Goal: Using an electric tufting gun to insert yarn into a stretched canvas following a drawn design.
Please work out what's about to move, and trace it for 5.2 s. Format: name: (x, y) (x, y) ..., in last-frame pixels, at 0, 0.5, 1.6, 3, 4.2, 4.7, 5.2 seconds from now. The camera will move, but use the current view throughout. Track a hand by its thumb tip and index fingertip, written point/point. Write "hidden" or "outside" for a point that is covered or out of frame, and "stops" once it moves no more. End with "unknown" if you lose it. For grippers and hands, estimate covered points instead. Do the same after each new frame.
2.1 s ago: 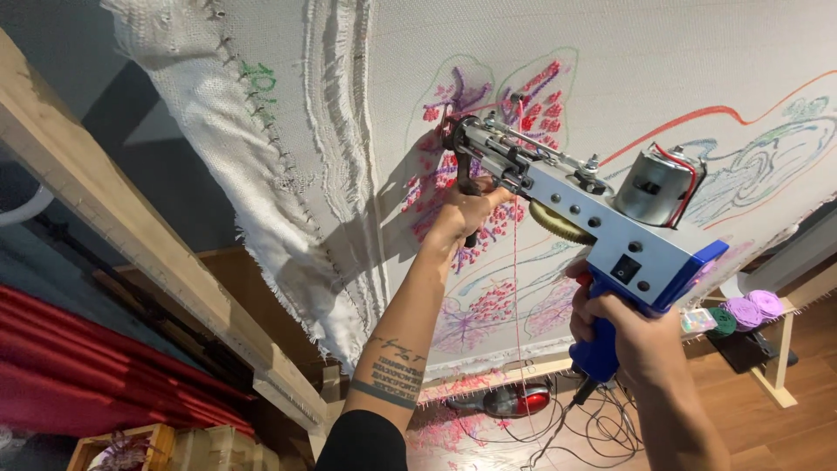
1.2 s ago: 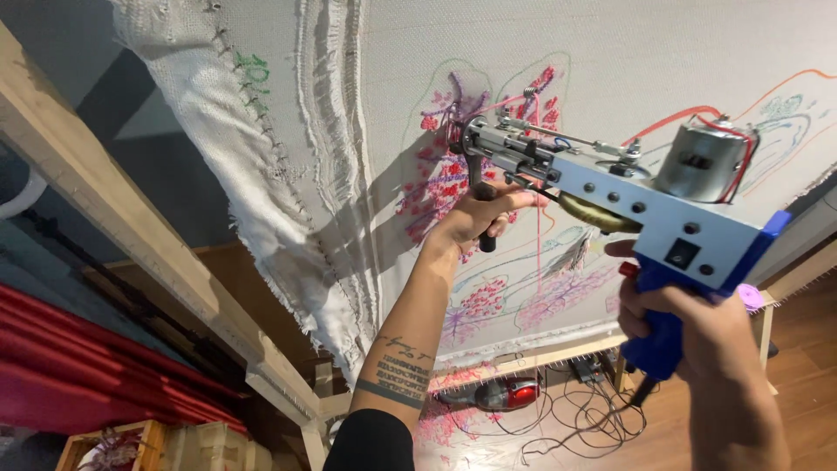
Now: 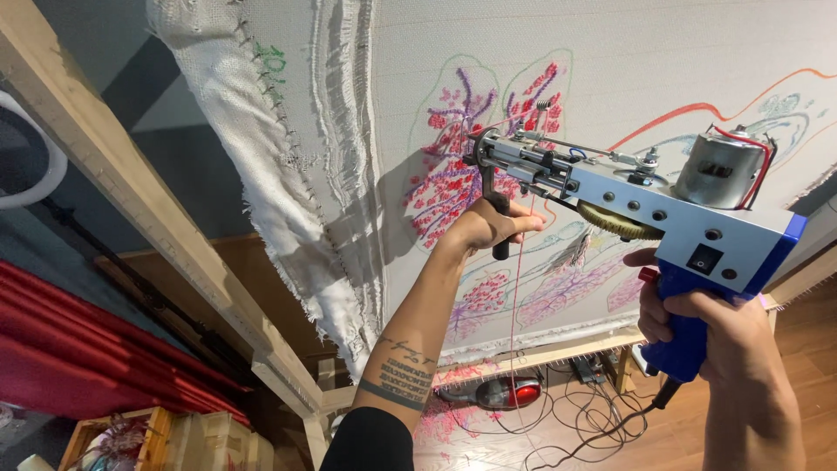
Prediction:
blue and silver tufting gun: (647, 208) (631, 200) (597, 194) (687, 214) (663, 240) (665, 228) (645, 208)
pink yarn strand: (519, 268) (528, 261) (536, 235) (555, 250) (526, 277) (525, 272) (521, 258)
left hand: (539, 226)/(539, 227) (544, 216)/(538, 214) (524, 186)/(525, 187) (449, 138)/(451, 129) (545, 227)/(550, 231) (546, 219)/(551, 226) (544, 207)/(539, 206)
right hand: (676, 304)/(634, 258) (659, 297)/(626, 251) (598, 278)/(593, 233) (711, 318)/(671, 268) (681, 315)/(650, 286) (684, 304)/(646, 274) (666, 289)/(632, 255)

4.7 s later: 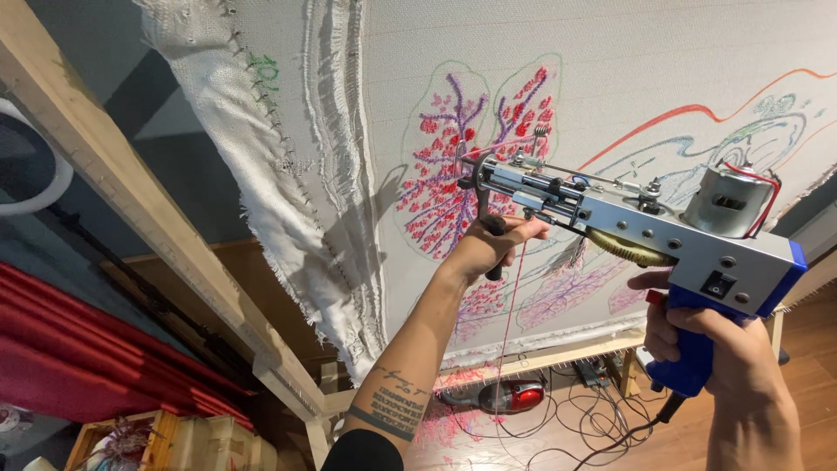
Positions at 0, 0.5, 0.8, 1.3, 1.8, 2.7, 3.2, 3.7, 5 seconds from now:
blue and silver tufting gun: (658, 235) (637, 215) (638, 210) (590, 204) (574, 203) (666, 204) (643, 215) (636, 209) (589, 201)
pink yarn strand: (517, 281) (513, 267) (514, 263) (500, 252) (494, 243) (525, 269) (523, 275) (518, 274) (506, 249)
left hand: (538, 227)/(544, 233) (536, 214)/(532, 212) (538, 209)/(533, 208) (518, 193)/(512, 200) (499, 184)/(500, 191) (543, 204)/(546, 215) (542, 229)/(532, 234) (541, 224)/(531, 226) (521, 186)/(517, 189)
right hand: (677, 314)/(639, 282) (659, 299)/(625, 264) (658, 295)/(625, 259) (593, 286)/(584, 245) (570, 276)/(564, 248) (683, 300)/(643, 257) (669, 316)/(640, 267) (663, 306)/(640, 262) (607, 281)/(593, 238)

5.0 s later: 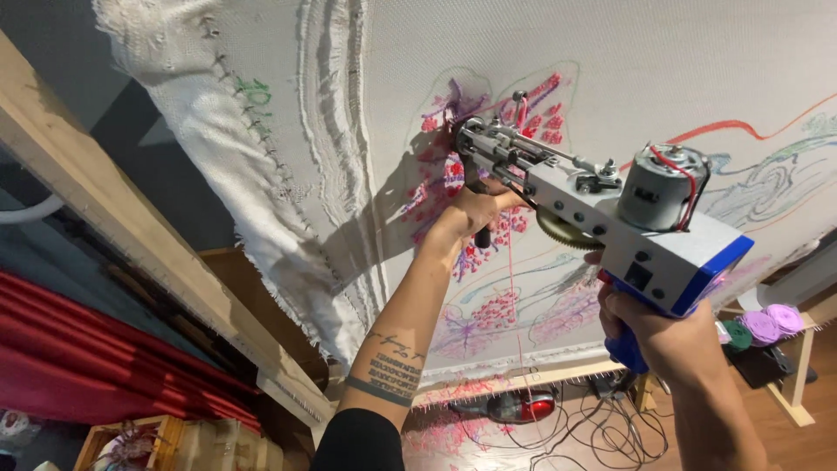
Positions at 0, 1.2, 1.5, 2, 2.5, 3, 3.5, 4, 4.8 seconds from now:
blue and silver tufting gun: (599, 221) (671, 243) (660, 235) (620, 228) (598, 225) (621, 224) (733, 240) (622, 246) (391, 330)
pink yarn strand: (510, 268) (540, 293) (534, 290) (526, 277) (516, 269) (535, 267) (554, 282) (482, 350) (391, 436)
left hand: (528, 201)/(524, 204) (555, 250)/(556, 251) (550, 247)/(548, 249) (535, 217)/(538, 223) (528, 208)/(524, 211) (536, 201)/(535, 207) (580, 224)/(593, 219) (485, 244)/(501, 248) (332, 369)/(339, 372)
right hand: (615, 310)/(601, 263) (710, 361)/(679, 294) (696, 350)/(665, 288) (636, 333)/(624, 277) (612, 322)/(599, 279) (627, 321)/(616, 276) (755, 358)/(715, 288) (719, 336)/(648, 278) (450, 193)/(446, 138)

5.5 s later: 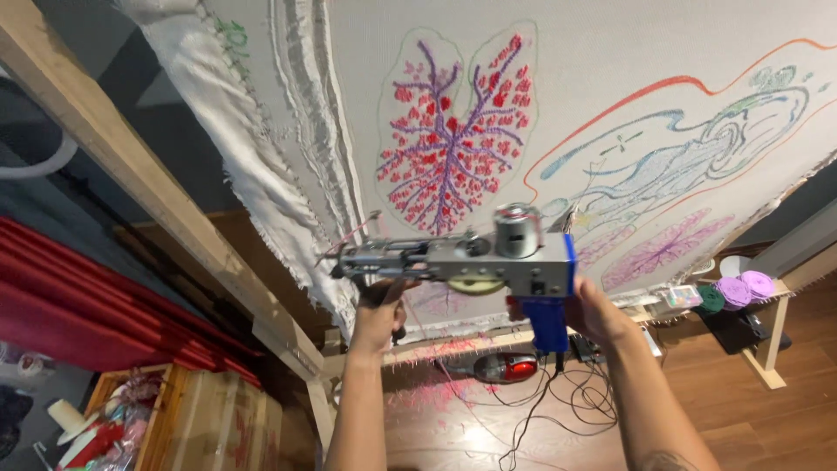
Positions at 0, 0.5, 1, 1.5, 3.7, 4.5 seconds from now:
blue and silver tufting gun: (484, 268) (560, 299) (574, 302) (567, 291) (496, 350) (605, 376)
pink yarn strand: (425, 338) (477, 345) (494, 357) (500, 365) (436, 284) (577, 301)
left hand: (399, 280)/(407, 286) (465, 290)/(464, 309) (487, 294)/(486, 304) (486, 289)/(490, 294) (430, 324)/(429, 335) (532, 325)/(532, 322)
right hand: (585, 268)/(516, 264) (628, 352)/(603, 328) (700, 318)/(610, 305) (526, 356)/(510, 301) (630, 225)/(611, 225) (577, 304)/(573, 312)

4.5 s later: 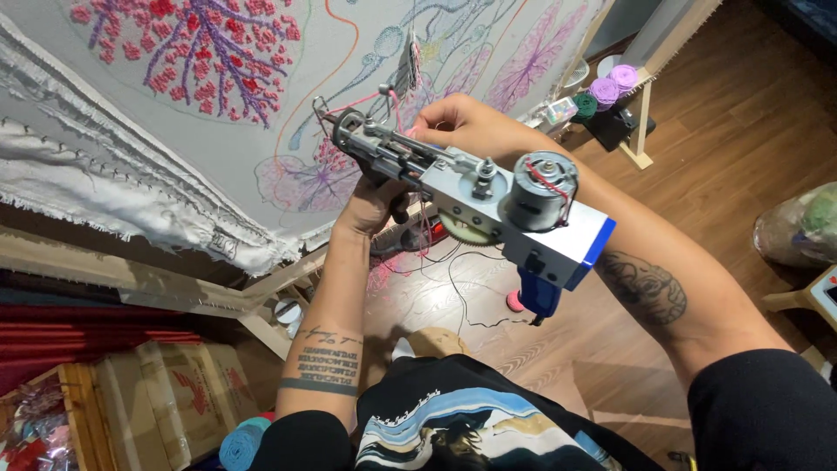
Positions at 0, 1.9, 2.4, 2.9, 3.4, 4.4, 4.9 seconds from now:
blue and silver tufting gun: (484, 203) (340, 179) (384, 183) (422, 188) (420, 178) (416, 118) (433, 96)
pink yarn strand: (413, 133) (319, 221) (323, 215) (354, 219) (346, 216) (344, 262) (345, 209)
left hand: (403, 182)/(401, 179) (261, 192)/(261, 208) (292, 181)/(286, 193) (325, 175)/(321, 190) (324, 169)/(308, 176) (334, 161)/(339, 162) (339, 155)/(349, 145)
right hand: (413, 137)/(414, 147) outside/(432, 51) (430, 168)/(439, 157) (430, 162)/(428, 159) (445, 163)/(425, 171) (452, 150)/(454, 157) (469, 142)/(452, 144)

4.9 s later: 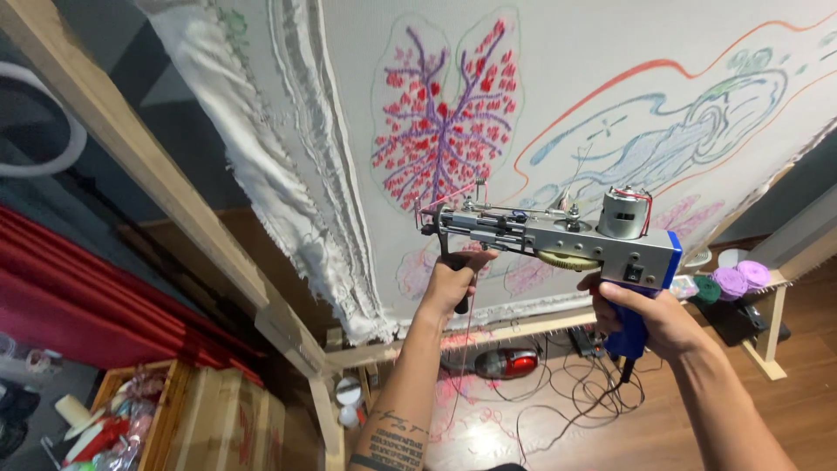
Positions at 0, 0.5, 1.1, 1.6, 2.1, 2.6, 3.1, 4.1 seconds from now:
blue and silver tufting gun: (582, 246) (627, 176) (625, 165) (610, 166) (619, 147) (591, 131) (548, 141) (617, 123)
pink yarn strand: (469, 307) (476, 259) (481, 237) (464, 246) (468, 230) (463, 218) (450, 216) (471, 218)
left hand: (481, 263)/(492, 257) (507, 183)/(510, 177) (504, 162)/(503, 162) (492, 161)/(492, 169) (479, 138)/(486, 163) (469, 127)/(475, 159) (456, 117)/(466, 146) (483, 143)/(487, 142)
right hand: (609, 292)/(587, 287) (638, 234)/(627, 227) (625, 222)/(622, 207) (616, 224)/(611, 212) (614, 207)/(614, 195) (587, 197)/(584, 185) (541, 214)/(547, 206) (623, 184)/(610, 169)

